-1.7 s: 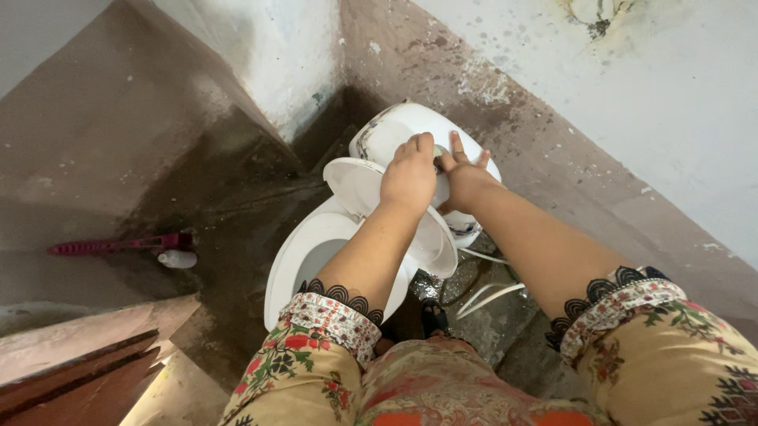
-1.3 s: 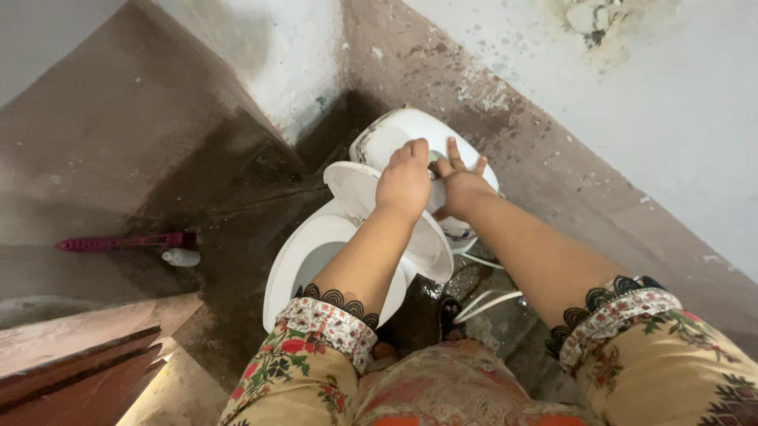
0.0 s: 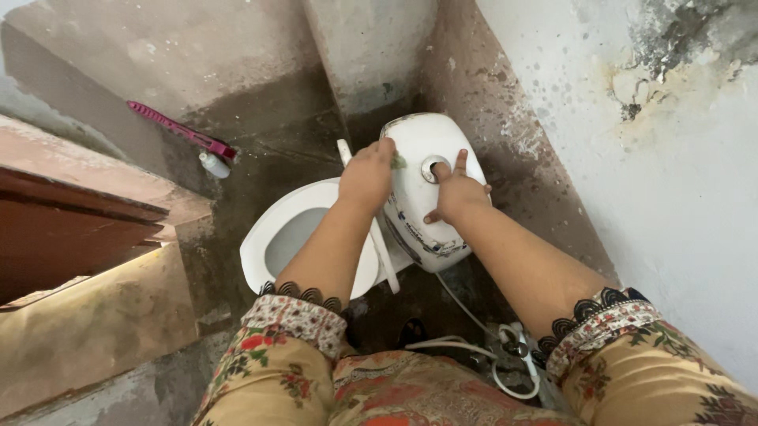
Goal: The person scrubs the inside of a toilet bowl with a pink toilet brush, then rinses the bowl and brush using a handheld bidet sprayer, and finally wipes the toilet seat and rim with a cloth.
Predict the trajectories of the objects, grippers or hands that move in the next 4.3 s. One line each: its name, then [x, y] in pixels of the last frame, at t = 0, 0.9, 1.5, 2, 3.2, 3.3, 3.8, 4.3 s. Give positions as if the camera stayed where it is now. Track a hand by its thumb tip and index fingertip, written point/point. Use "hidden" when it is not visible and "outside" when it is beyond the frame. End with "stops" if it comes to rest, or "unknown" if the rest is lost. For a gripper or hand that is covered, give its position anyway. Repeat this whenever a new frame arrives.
green cleaning cloth: [398, 161] [353, 128] [267, 158] [230, 240] [254, 233] [257, 232] [262, 238] [253, 235]
white toilet lid: [371, 219] [371, 219] [385, 204] [404, 212] stops
white toilet seat: [298, 240] [298, 240] [298, 240] [298, 240] [365, 211] [367, 211] [389, 213] [395, 218]
left hand: [384, 159]/[388, 151] [349, 128]/[339, 123] [260, 155]/[258, 149] [224, 236]/[227, 233] [249, 228]/[252, 224] [252, 227]/[255, 224] [262, 230]/[263, 226] [250, 245]/[253, 236]
right hand: [428, 225]/[439, 168] [428, 223]/[445, 166] [335, 247]/[335, 223] [306, 317]/[319, 318] [400, 276]/[381, 269] [396, 263]/[391, 265] [420, 251]/[411, 233] [323, 292]/[359, 287]

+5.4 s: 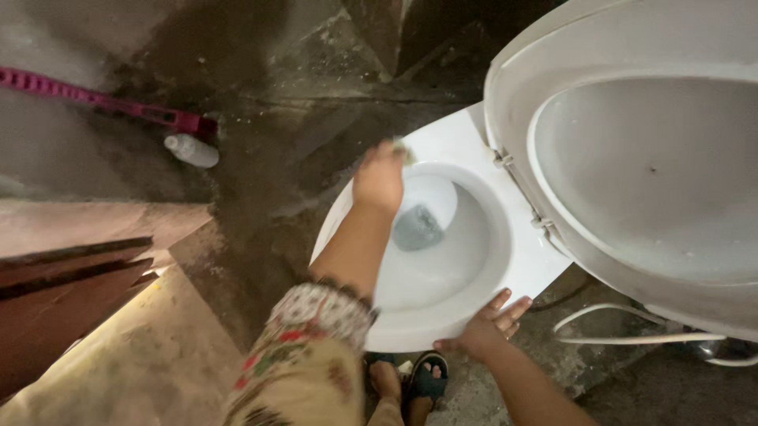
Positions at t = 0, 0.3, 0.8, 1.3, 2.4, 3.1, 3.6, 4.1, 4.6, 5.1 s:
green cleaning cloth: [402, 153] [336, 200] [456, 137] [486, 150] [486, 147] [485, 145] [484, 146] [485, 146] [505, 170] [527, 211]
left hand: [400, 155]/[391, 152] [334, 215]/[340, 200] [458, 155]/[470, 131] [485, 160]/[487, 146] [486, 158]/[489, 144] [480, 158]/[485, 142] [489, 154]/[482, 144] [481, 162]/[482, 147] [506, 190]/[505, 182] [516, 215]/[519, 206]
right hand: [438, 347]/[480, 294] [439, 348]/[467, 297] [431, 341]/[506, 290] [432, 342]/[499, 293] [437, 333]/[505, 286] [431, 341]/[503, 288] [428, 333]/[498, 286] [440, 348]/[461, 307] [442, 318]/[484, 282] [465, 372]/[465, 313]

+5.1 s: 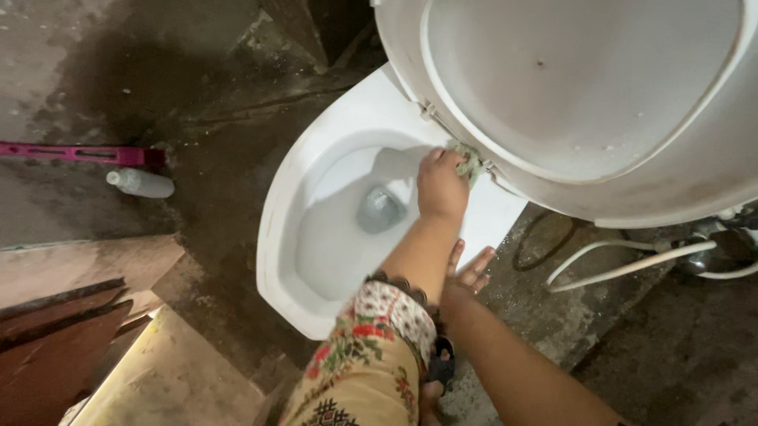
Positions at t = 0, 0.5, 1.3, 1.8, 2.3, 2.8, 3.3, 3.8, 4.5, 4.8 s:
green cleaning cloth: [468, 162] [453, 145] [502, 208] [509, 211] [488, 215] [473, 232] [449, 272] [362, 297] [258, 284] [310, 327]
left hand: [458, 170]/[458, 159] [453, 164]/[453, 152] [495, 220]/[505, 211] [493, 224]/[512, 216] [482, 225]/[498, 213] [458, 248]/[472, 235] [454, 285]/[448, 278] [396, 328]/[396, 313] [275, 287]/[265, 288] [313, 324]/[313, 331]
right hand: [441, 343]/[434, 284] [420, 326]/[438, 266] [409, 327]/[421, 287] [414, 326]/[426, 286] [412, 321]/[419, 271] [407, 313]/[416, 271] [482, 321]/[488, 295] [432, 248]/[484, 217] [397, 326]/[431, 254] [395, 330]/[416, 263]

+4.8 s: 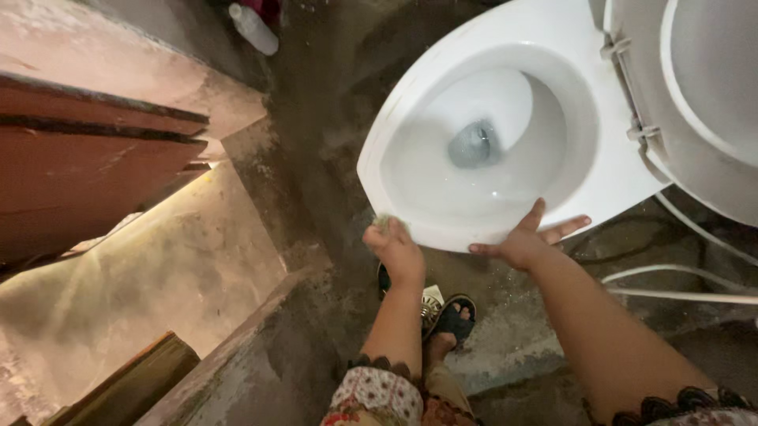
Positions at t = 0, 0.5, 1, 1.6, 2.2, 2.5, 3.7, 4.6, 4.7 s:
green cleaning cloth: [385, 222] [384, 218] [400, 78] [392, 95] [370, 140] [452, 30] hidden [368, 155] [370, 161]
left hand: [390, 221]/[385, 227] [390, 212]/[376, 216] [407, 84]/[394, 70] [399, 104]/[389, 80] [381, 144]/[366, 114] [457, 41]/[451, 12] [384, 164]/[386, 135] [383, 159]/[375, 152] [384, 165]/[375, 158]
right hand: [464, 256]/[504, 206] [472, 253]/[507, 204] [472, 257]/[534, 209] [473, 258]/[512, 209] [466, 252]/[508, 204] [467, 255]/[530, 208] stops

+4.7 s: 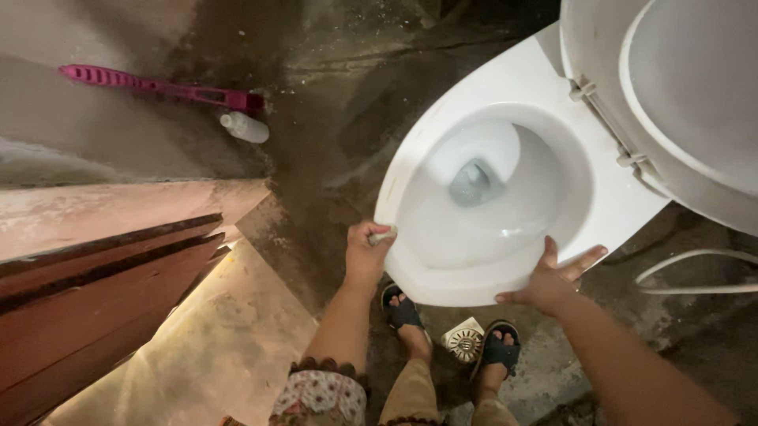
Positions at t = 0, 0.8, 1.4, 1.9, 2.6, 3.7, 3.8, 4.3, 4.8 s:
green cleaning cloth: [379, 237] [462, 72] [352, 210] [365, 211] [375, 213] [390, 173] [385, 177] [382, 201] [394, 173]
left hand: [393, 237]/[383, 232] [470, 76]/[454, 52] [348, 199]/[353, 203] [356, 209]/[354, 190] [372, 235]/[361, 198] [383, 186]/[383, 169] [376, 191]/[379, 177] [381, 192]/[371, 183] [387, 189]/[378, 176]

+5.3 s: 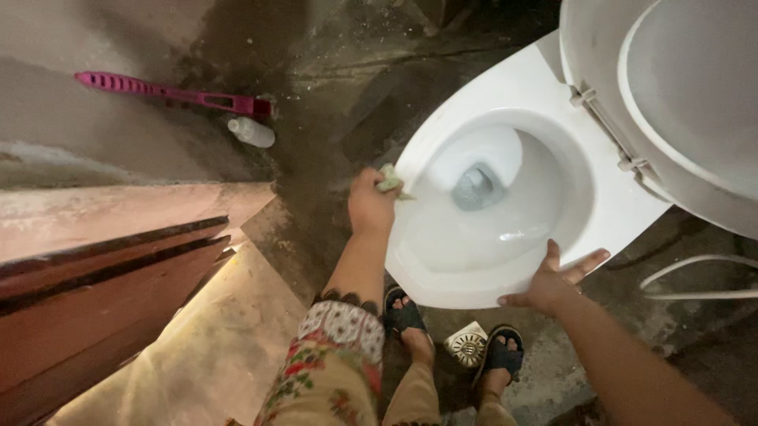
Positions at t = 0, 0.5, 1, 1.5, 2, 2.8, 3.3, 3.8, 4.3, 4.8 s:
green cleaning cloth: [391, 181] [398, 208] [410, 165] [418, 147] [417, 157] [441, 127] [429, 141] [413, 179] [419, 164] [427, 147]
left hand: [400, 186]/[383, 181] [400, 223]/[393, 190] [400, 175]/[410, 163] [410, 153]/[416, 153] [411, 162]/[415, 160] [429, 131]/[442, 127] [420, 142]/[431, 138] [401, 180]/[409, 174] [416, 168]/[419, 153] [420, 153]/[420, 140]
right hand: [504, 308]/[546, 247] [501, 308]/[532, 252] [503, 307]/[552, 246] [503, 309]/[530, 254] [499, 308]/[549, 250] [503, 308]/[554, 245] [454, 293]/[521, 264] [398, 279]/[449, 268] stops

